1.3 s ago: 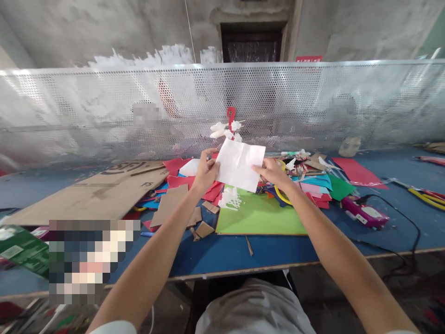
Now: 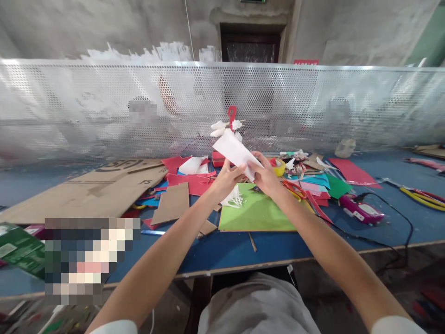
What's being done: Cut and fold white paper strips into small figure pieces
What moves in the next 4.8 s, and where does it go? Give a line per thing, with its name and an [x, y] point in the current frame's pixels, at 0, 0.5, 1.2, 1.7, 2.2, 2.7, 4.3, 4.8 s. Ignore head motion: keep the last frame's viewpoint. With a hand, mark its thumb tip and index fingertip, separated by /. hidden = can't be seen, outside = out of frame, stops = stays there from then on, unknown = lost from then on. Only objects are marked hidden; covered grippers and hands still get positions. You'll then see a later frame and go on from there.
white paper sheet: [237, 154] [233, 164] [236, 165] [236, 166] [239, 168] [225, 163] [210, 151] [210, 152]
yellow-handled scissors: [288, 190] [288, 190] [288, 190] [288, 190] [288, 190] [288, 190] [262, 177] [262, 176]
left hand: [246, 165]/[243, 153] [234, 163]/[230, 155] [235, 166]/[237, 160] [237, 169]/[239, 163] [240, 171]/[242, 165] [229, 168]/[229, 158] [223, 161]/[218, 147] [222, 160]/[216, 146]
right hand: [249, 163]/[251, 157] [243, 171]/[244, 171] [249, 167]/[250, 159] [250, 168]/[247, 160] [252, 164]/[254, 166] [272, 177]/[275, 175] [252, 177]/[258, 177] unknown

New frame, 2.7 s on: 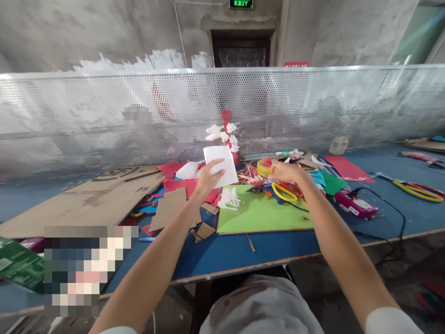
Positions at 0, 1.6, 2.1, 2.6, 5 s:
white paper sheet: [220, 165] [205, 155] [205, 155] [208, 156] [214, 159]
yellow-handled scissors: [280, 191] [254, 176] [253, 175] [252, 174] [248, 176]
left hand: [225, 170]/[224, 160] [219, 163]/[213, 150] [218, 162]/[211, 149] [220, 164]/[215, 151] [224, 165]/[223, 156]
right hand: [268, 177]/[271, 174] [248, 178]/[254, 178] unknown

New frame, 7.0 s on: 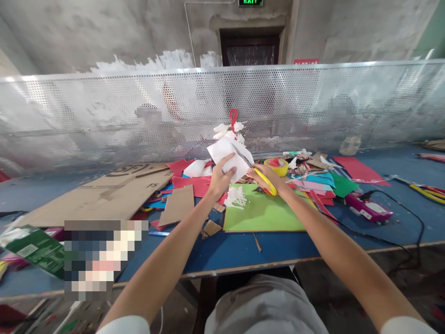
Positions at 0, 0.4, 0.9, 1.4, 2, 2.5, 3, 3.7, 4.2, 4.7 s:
white paper sheet: [229, 159] [227, 158] [231, 160] [233, 161] [216, 166] [206, 179] stops
yellow-handled scissors: [258, 173] [258, 172] [258, 172] [259, 172] [270, 168] [288, 187] [297, 191] stops
narrow white paper strip: hidden hidden hidden hidden [244, 182] [244, 182] [244, 182] [253, 164] [253, 172] [253, 173]
left hand: [237, 168]/[235, 154] [236, 167]/[231, 151] [240, 170]/[237, 153] [240, 171]/[239, 154] [220, 170]/[221, 164] [214, 174]/[213, 168] [244, 179]/[243, 183] [251, 174]/[247, 170] [249, 173]/[247, 175] [249, 176]/[248, 177]
right hand: [246, 171]/[251, 176] [247, 171]/[251, 177] [248, 168]/[254, 176] [248, 166]/[255, 174] [261, 168]/[267, 170] [285, 186]/[282, 182] [269, 175]/[268, 174] [251, 168]/[249, 168] [251, 169]/[250, 166] [250, 170]/[256, 165]

